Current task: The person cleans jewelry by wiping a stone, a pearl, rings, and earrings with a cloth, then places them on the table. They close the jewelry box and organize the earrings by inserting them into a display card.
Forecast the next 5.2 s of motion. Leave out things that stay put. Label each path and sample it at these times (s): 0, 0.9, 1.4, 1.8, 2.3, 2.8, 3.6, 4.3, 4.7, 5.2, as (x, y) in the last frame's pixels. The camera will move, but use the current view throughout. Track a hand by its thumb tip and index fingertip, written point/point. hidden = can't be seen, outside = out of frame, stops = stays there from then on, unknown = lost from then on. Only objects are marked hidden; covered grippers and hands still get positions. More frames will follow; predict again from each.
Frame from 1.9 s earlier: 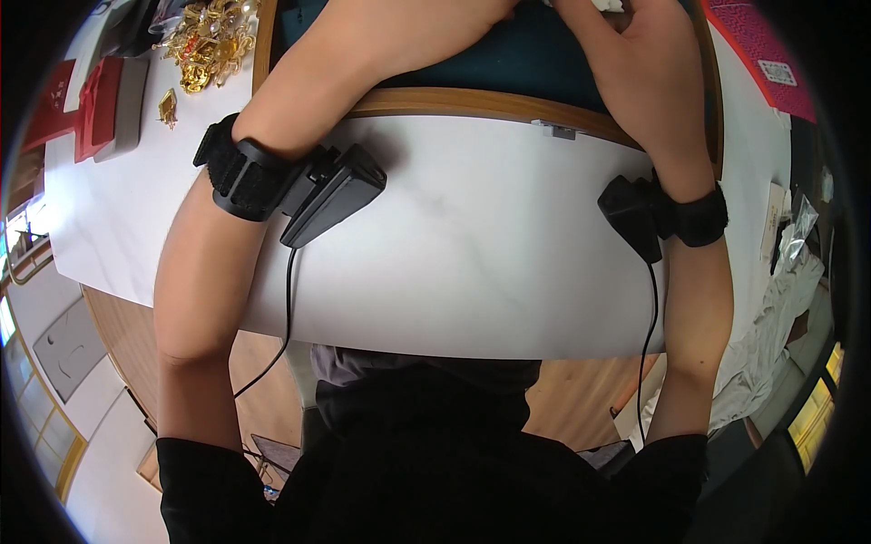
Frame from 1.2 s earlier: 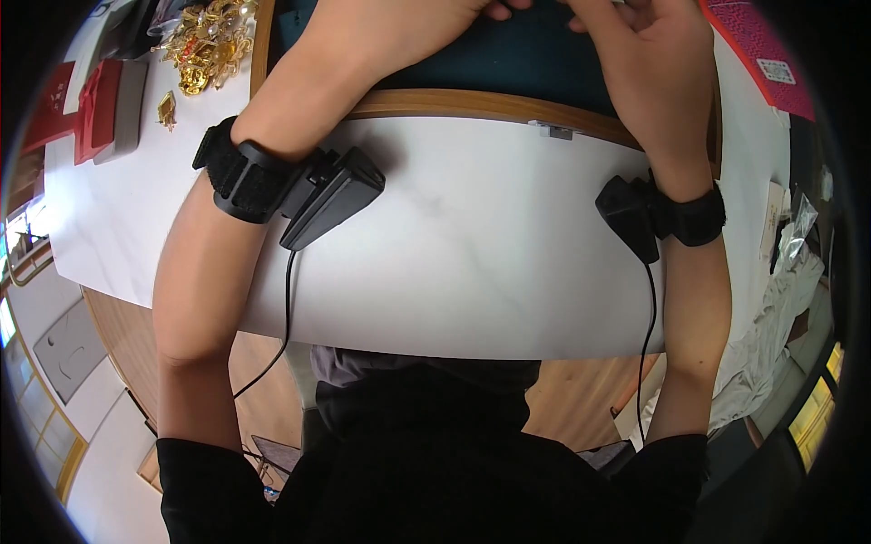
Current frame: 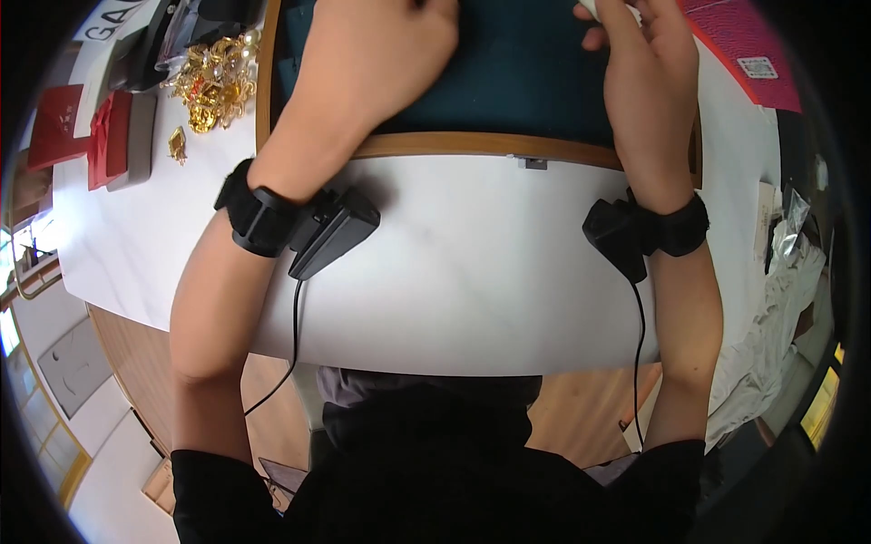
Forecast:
small white cleaning cloth: (592, 8) outside outside outside hidden hidden outside outside outside outside
left hand: outside (467, 67)/(483, 35) (483, 43)/(497, 40) (478, 66)/(491, 50) (483, 83)/(496, 60) (471, 89)/(479, 55) (452, 83)/(470, 61) (463, 77)/(494, 48) (466, 77)/(481, 59) (469, 63)/(478, 49)
right hand: outside (596, 2)/outside (583, 13)/(584, 1) (574, 15)/outside (579, 19)/(578, 5) unknown

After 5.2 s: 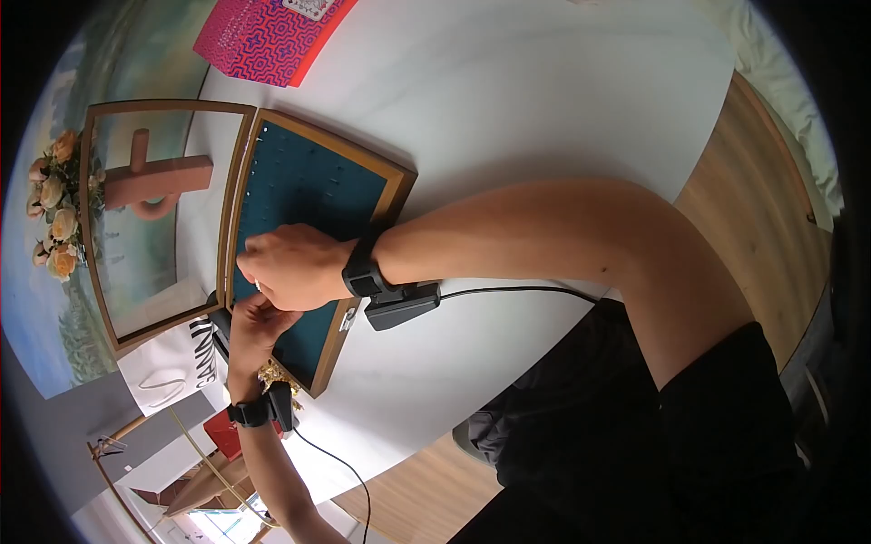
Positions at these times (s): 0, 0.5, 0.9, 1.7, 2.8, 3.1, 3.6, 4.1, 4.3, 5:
left hand: (300, 313)/(298, 299) (296, 314)/(292, 287) (301, 316)/(298, 295) (301, 314)/(295, 295) (298, 312)/(292, 283) (282, 314)/(286, 277) (289, 316)/(290, 276) (290, 314)/(291, 276) (291, 312)/(292, 277) (295, 304)/(296, 278)
right hand: (271, 283)/(266, 277) (274, 284)/(268, 278) (271, 286)/(266, 278) (272, 285)/(270, 279) (261, 271)/(260, 269) (263, 269)/(260, 270) (259, 265)/(258, 266) stops

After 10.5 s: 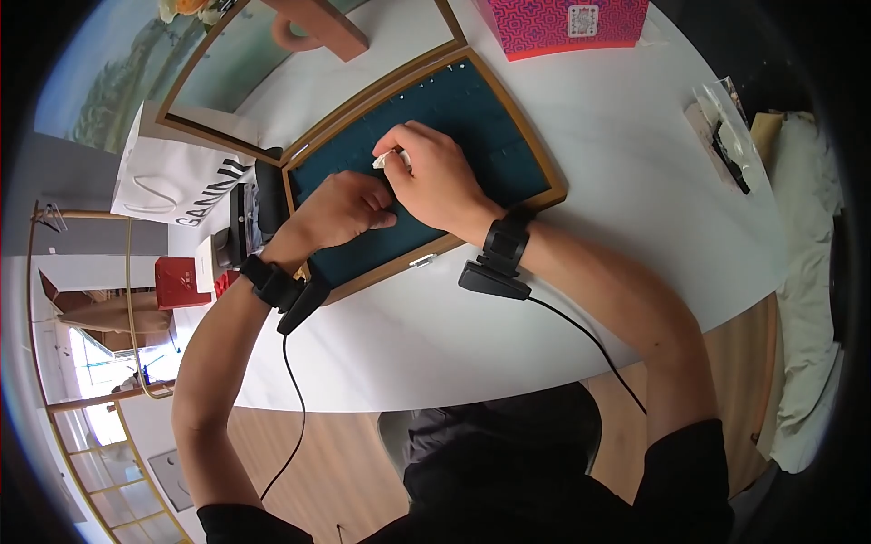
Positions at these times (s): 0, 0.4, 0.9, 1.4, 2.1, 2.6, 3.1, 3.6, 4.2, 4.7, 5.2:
small white cleaning cloth: (385, 160) (385, 160) (384, 161) (385, 165) (378, 196) hidden hidden hidden hidden hidden hidden
left hand: (389, 222)/(380, 213) (391, 215)/(384, 212) (348, 201)/(355, 198) (280, 283)/(276, 273) (300, 194)/(301, 179) (391, 105)/(395, 96) (392, 98)/(395, 92) (396, 93)/(395, 98) (410, 86)/(415, 80) (443, 66)/(455, 60) (439, 69)/(439, 61)
right hand: (391, 156)/(386, 155) (390, 156)/(386, 155) (391, 155)/(384, 152) (387, 158)/(382, 158) (385, 177)/(384, 179) (383, 207)/(398, 213) (383, 209)/(395, 214) (381, 210)/(393, 214) (382, 214)/(391, 216) stops

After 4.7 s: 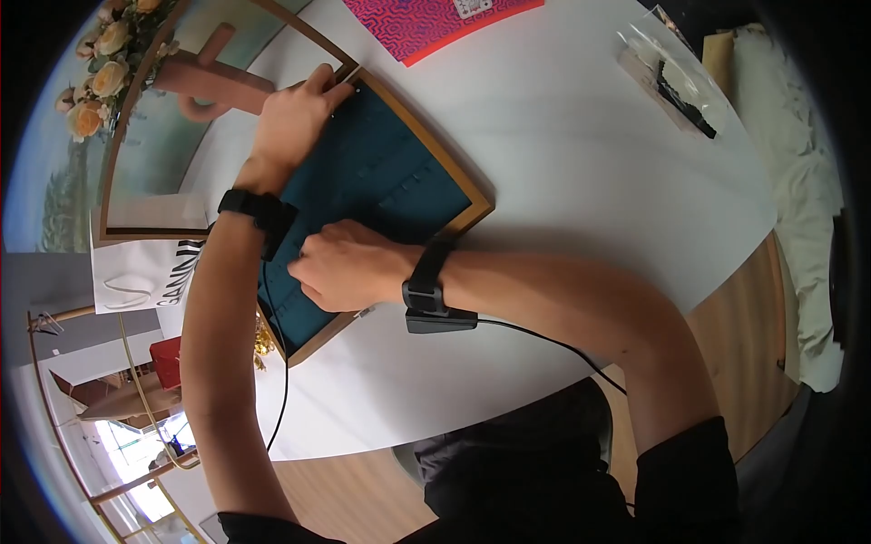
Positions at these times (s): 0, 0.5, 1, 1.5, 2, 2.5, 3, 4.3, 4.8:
left hand: (334, 100)/(346, 88) (333, 102)/(331, 94) (263, 111)/(264, 108) (359, 94)/(357, 80) (360, 90)/(352, 85) (324, 81)/(325, 85) (276, 124)/(286, 128) (296, 121)/(299, 130) (248, 158)/(251, 158)

